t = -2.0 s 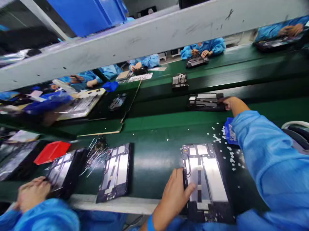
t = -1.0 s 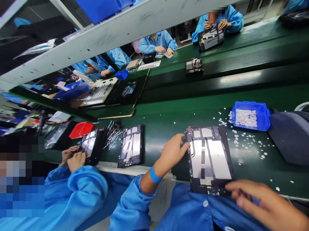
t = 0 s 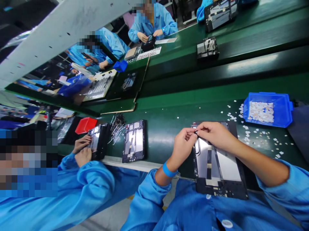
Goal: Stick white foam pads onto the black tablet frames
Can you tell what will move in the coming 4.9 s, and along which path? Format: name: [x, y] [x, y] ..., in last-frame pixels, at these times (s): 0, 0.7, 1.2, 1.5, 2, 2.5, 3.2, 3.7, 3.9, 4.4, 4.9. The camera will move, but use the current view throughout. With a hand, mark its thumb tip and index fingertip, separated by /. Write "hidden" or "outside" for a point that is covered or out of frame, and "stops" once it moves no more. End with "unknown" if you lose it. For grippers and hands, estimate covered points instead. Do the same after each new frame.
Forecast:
left hand: [196, 136]/[195, 131] [196, 137]/[198, 139] [195, 133]/[190, 134] [195, 135]/[193, 136] [196, 136]/[194, 137] [196, 136]/[193, 137] [197, 137]/[195, 137] [185, 133]/[187, 133] [186, 133]/[189, 130] [189, 134]/[194, 128] [189, 133]/[194, 128]
right hand: [198, 132]/[196, 133] [202, 132]/[200, 136] [231, 125]/[229, 127] [199, 133]/[198, 137] [214, 128]/[213, 130] [205, 133]/[205, 137] [202, 133]/[202, 137] [234, 120]/[231, 122] [201, 125]/[203, 130] stops

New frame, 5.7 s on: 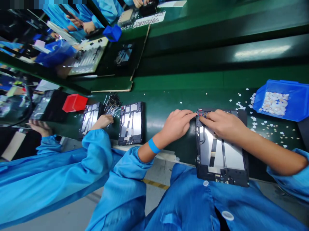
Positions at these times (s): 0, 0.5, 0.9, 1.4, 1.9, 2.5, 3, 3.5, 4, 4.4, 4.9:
left hand: [187, 122]/[197, 115] [196, 119]/[197, 110] [203, 116]/[196, 104] [229, 139]/[228, 127] [198, 118]/[198, 120] [202, 123]/[202, 125] [203, 117]/[204, 120] [206, 115]/[206, 118] [205, 115]/[206, 117] [205, 116]/[204, 111] [204, 114]/[206, 110]
right hand: [209, 123]/[200, 120] outside outside [268, 144]/[260, 144] [218, 119]/[211, 115] stops

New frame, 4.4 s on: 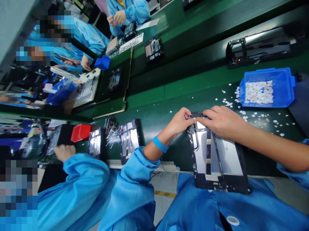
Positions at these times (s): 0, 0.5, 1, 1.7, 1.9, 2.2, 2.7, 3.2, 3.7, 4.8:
black tablet frame with silver panels: [217, 153] [217, 153] [217, 153] [123, 146] [116, 151] stops
left hand: [193, 122]/[191, 117] [192, 120]/[192, 115] [187, 126]/[185, 119] [122, 145]/[116, 135] [124, 142]/[119, 134] [186, 123]/[188, 118] [186, 121]/[189, 120] [188, 123]/[190, 123] [189, 126]/[191, 127] [189, 126]/[192, 126]
right hand: [206, 122]/[198, 119] [207, 122]/[199, 120] [227, 127]/[218, 120] [225, 140]/[217, 131] [217, 129]/[211, 124] [205, 121]/[201, 119] [191, 120]/[188, 122] [193, 121]/[192, 122] stops

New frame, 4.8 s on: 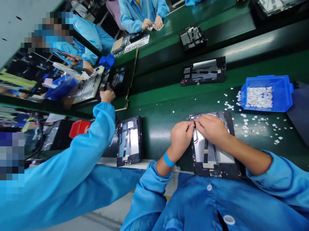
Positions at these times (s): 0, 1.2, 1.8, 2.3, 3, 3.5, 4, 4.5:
left hand: [192, 125]/[194, 126] [191, 126]/[192, 126] [182, 123]/[185, 122] [187, 123]/[192, 118] [185, 123]/[193, 118] [184, 123]/[189, 119] [189, 118]/[190, 111] [186, 116]/[184, 108]
right hand: [197, 121]/[196, 124] [197, 121]/[196, 125] [212, 116]/[212, 119] [197, 117]/[200, 122] [202, 122]/[196, 119] [203, 122]/[193, 121] outside outside

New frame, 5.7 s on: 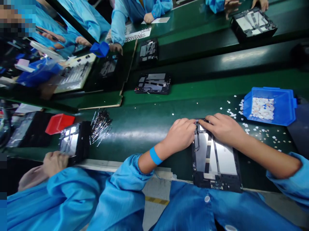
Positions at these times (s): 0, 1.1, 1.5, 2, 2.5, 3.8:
left hand: [192, 132]/[195, 129] [197, 120]/[197, 124] [195, 120]/[197, 123] [196, 122]/[194, 118] [195, 122]/[195, 116] [192, 128]/[196, 123]

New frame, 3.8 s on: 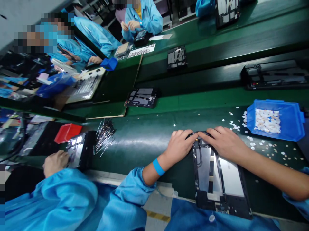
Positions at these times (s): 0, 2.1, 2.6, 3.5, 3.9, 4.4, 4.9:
black tablet frame with silver panels: [142, 98] hidden [184, 130] [224, 180] [228, 183] stops
right hand: [212, 140]/[200, 134] [242, 173]/[233, 166] [249, 171]/[239, 162] [240, 187]/[240, 162] [255, 177]/[250, 157] [207, 147]/[202, 148] [210, 148]/[209, 150]

